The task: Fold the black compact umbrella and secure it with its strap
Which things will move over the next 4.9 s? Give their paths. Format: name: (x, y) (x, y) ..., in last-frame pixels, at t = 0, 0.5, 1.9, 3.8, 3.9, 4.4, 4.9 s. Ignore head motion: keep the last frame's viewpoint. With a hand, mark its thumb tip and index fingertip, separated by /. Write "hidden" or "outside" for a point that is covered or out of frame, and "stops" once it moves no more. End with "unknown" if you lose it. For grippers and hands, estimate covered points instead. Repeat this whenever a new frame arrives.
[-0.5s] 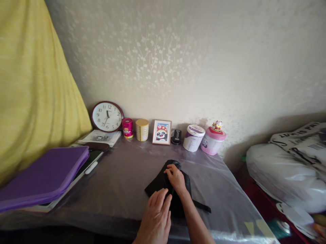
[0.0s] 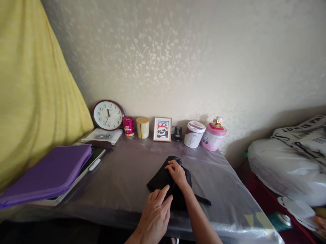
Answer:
left hand: (166, 205)/(174, 196) (164, 197)/(172, 196) (157, 209)/(165, 180) (158, 202)/(157, 177) (158, 204)/(158, 178) (159, 206)/(156, 182) (159, 207)/(156, 183)
right hand: (169, 166)/(167, 162) (169, 166)/(166, 163) (174, 159)/(172, 156) (179, 194)/(176, 185) (182, 193)/(177, 185) (194, 179)/(191, 180) (190, 177)/(189, 176)

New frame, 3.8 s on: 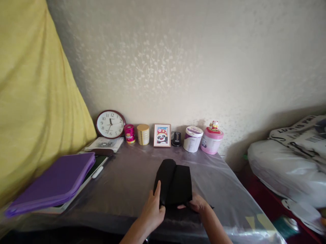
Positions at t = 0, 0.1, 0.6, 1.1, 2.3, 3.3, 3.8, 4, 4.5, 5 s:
left hand: (160, 206)/(158, 181) (160, 208)/(159, 182) (161, 210)/(157, 186) (160, 211)/(157, 187) (167, 203)/(173, 192) (163, 203)/(169, 189) (164, 202)/(169, 187) (165, 201)/(168, 186) (163, 203)/(166, 186) (161, 201)/(165, 194)
right hand: (179, 197)/(176, 188) (182, 195)/(178, 188) (194, 181)/(191, 183) (189, 180)/(189, 179) (159, 171)/(158, 170) (169, 160)/(166, 161) (192, 180)/(189, 180) (190, 182)/(189, 181) (178, 171)/(178, 170) (161, 170)/(163, 167)

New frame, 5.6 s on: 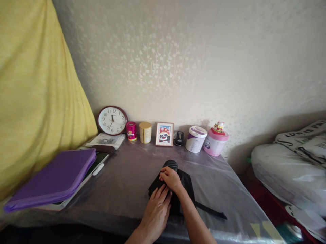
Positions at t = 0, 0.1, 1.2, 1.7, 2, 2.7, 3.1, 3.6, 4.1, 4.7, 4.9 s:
left hand: (169, 204)/(175, 193) (166, 204)/(171, 189) (165, 204)/(166, 186) (166, 203)/(166, 186) (165, 204)/(166, 187) (161, 207)/(164, 190) (163, 206)/(161, 191) (164, 200)/(167, 188) (155, 193)/(159, 194) (164, 201)/(166, 186) (163, 201)/(164, 186)
right hand: (162, 173)/(160, 172) (161, 175)/(159, 173) (188, 167)/(186, 164) (191, 181)/(189, 182) (187, 178)/(185, 178) (166, 169)/(167, 166) (163, 173)/(161, 170) (164, 174)/(161, 171) (165, 174)/(161, 171) (163, 176)/(159, 174) (164, 182)/(160, 180)

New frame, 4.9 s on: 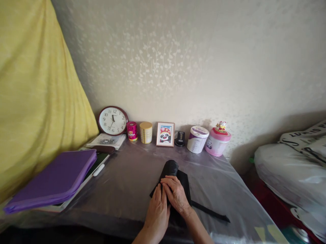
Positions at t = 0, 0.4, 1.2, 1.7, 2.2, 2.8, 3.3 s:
left hand: (164, 203)/(165, 187) (161, 203)/(164, 185) (163, 201)/(164, 185) (163, 201)/(164, 184) (161, 207)/(163, 186) (165, 209)/(165, 194) (165, 202)/(162, 202)
right hand: (165, 183)/(160, 181) (168, 164)/(164, 163) (189, 183)/(188, 182) (187, 181)/(186, 181) (169, 172)/(171, 167) (163, 173)/(161, 172) (162, 174)/(159, 174)

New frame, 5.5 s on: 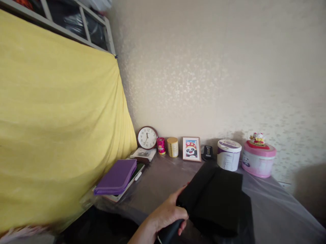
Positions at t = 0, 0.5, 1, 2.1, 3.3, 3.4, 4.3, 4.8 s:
black compact umbrella: (205, 197) (196, 200) (199, 204) (196, 206) (194, 202) (194, 202) (199, 205) (198, 204)
left hand: (186, 220)/(188, 187) (187, 225)/(181, 194) (185, 229)/(183, 200) (186, 231)/(185, 203) (189, 224)/(196, 206) (188, 224)/(195, 205) (190, 225)/(190, 201) (190, 224)/(190, 201)

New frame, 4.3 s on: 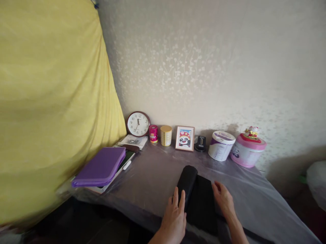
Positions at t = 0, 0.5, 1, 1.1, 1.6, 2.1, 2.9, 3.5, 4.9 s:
black compact umbrella: (191, 194) (191, 194) (190, 193) (190, 193) (186, 193) stops
left hand: (182, 215)/(183, 191) (182, 214)/(183, 191) (181, 214)/(183, 191) (180, 214)/(183, 191) (180, 213)/(181, 194) (182, 206)/(175, 192) (177, 205)/(178, 191) (177, 205)/(175, 192) (177, 206)/(174, 192)
right hand: (213, 184)/(212, 182) (209, 193)/(207, 191) (201, 188)/(202, 184) (198, 186)/(199, 182) (182, 178)/(185, 172) (180, 178)/(182, 171) (180, 184)/(174, 182) (184, 169)/(180, 169) (198, 190)/(200, 185)

